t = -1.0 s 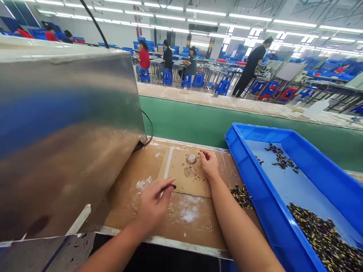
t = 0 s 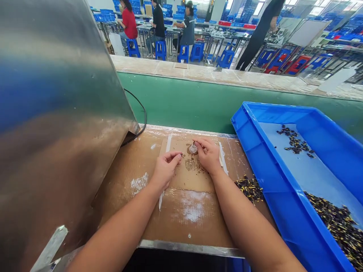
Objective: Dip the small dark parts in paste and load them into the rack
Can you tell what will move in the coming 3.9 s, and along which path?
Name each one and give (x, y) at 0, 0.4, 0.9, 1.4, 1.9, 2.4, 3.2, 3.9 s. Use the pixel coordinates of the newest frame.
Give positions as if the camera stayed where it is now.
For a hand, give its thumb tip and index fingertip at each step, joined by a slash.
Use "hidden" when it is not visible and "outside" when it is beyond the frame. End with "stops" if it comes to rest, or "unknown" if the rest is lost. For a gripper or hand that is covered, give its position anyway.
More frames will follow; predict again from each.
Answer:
small dark plastic shell: (181, 155) (182, 155) (181, 155) (179, 154) (181, 157) (190, 163) (187, 165) (187, 167)
small black and yellow part: (194, 142) (194, 142) (195, 141) (201, 140) (200, 160) (198, 164) (194, 170) (192, 170)
left hand: (183, 155)/(182, 153) (183, 156)/(182, 153) (182, 155)/(180, 154) (180, 154)/(178, 154) (183, 160)/(180, 156) (190, 167)/(190, 163) (188, 167)/(183, 167) (188, 170)/(185, 169)
right hand: (197, 143)/(192, 140) (197, 143)/(193, 140) (199, 142)/(194, 139) (205, 139)/(202, 138) (203, 158)/(201, 155) (203, 164)/(200, 162) (197, 177)/(195, 169) (195, 177)/(192, 171)

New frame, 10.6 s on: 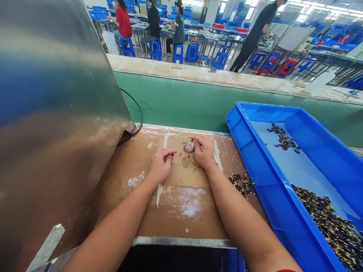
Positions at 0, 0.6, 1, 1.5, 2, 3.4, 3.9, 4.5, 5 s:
small dark plastic shell: (172, 155) (173, 155) (172, 155) (173, 153) (176, 154) (184, 161) (180, 159) (183, 161) (185, 162)
small black and yellow part: (192, 140) (191, 141) (191, 140) (194, 139) (193, 152) (196, 161) (191, 162) (187, 164) (186, 165)
left hand: (171, 156)/(177, 153) (170, 155)/(177, 153) (170, 155)/(177, 153) (175, 154)/(174, 149) (177, 156)/(176, 154) (185, 164)/(180, 163) (181, 161)/(177, 161) (184, 164)/(179, 164) (184, 165)/(181, 164)
right hand: (195, 139)/(189, 138) (194, 140)/(188, 139) (195, 140)/(188, 139) (197, 139)/(192, 137) (194, 152)/(193, 151) (199, 160)/(196, 160) (193, 166)/(193, 160) (190, 171)/(189, 164) (190, 169)/(188, 165)

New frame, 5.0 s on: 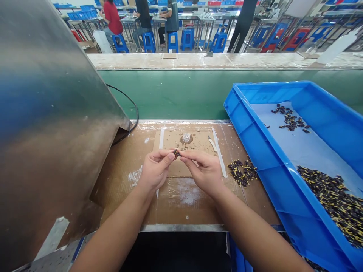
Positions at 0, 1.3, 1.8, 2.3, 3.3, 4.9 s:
small dark plastic shell: (176, 153) (239, 220) outside hidden hidden hidden
small black and yellow part: (178, 155) (239, 221) outside hidden hidden hidden
left hand: (175, 155)/(173, 154) (184, 159)/(185, 152) unknown
right hand: (182, 159)/(179, 155) (244, 228)/(240, 219) outside outside unknown

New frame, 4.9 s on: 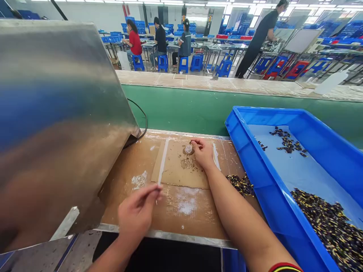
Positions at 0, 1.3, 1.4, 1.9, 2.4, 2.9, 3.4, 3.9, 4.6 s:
small black and yellow part: (191, 142) (189, 143) (189, 143) (189, 143) (189, 143) (194, 140) (190, 156) (188, 159) (184, 161)
right hand: (192, 141)/(190, 140) (191, 143)/(188, 142) (191, 143)/(188, 142) (191, 143)/(188, 142) (191, 143)/(188, 141) (196, 140)/(195, 139) (191, 153)/(191, 152) (189, 158)/(187, 158) (186, 167)/(184, 163)

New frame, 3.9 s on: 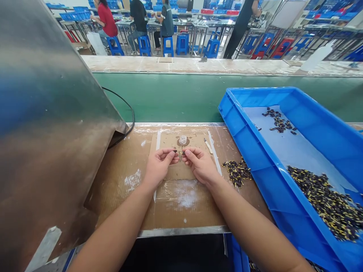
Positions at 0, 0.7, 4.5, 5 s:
small dark plastic shell: (175, 151) (174, 152) outside outside
small black and yellow part: (184, 152) (179, 156) outside outside
left hand: (176, 151)/(174, 151) (173, 151)/(172, 152) (181, 159)/(180, 151) (181, 159)/(179, 151)
right hand: (184, 152)/(183, 151) (183, 161)/(180, 158) outside outside

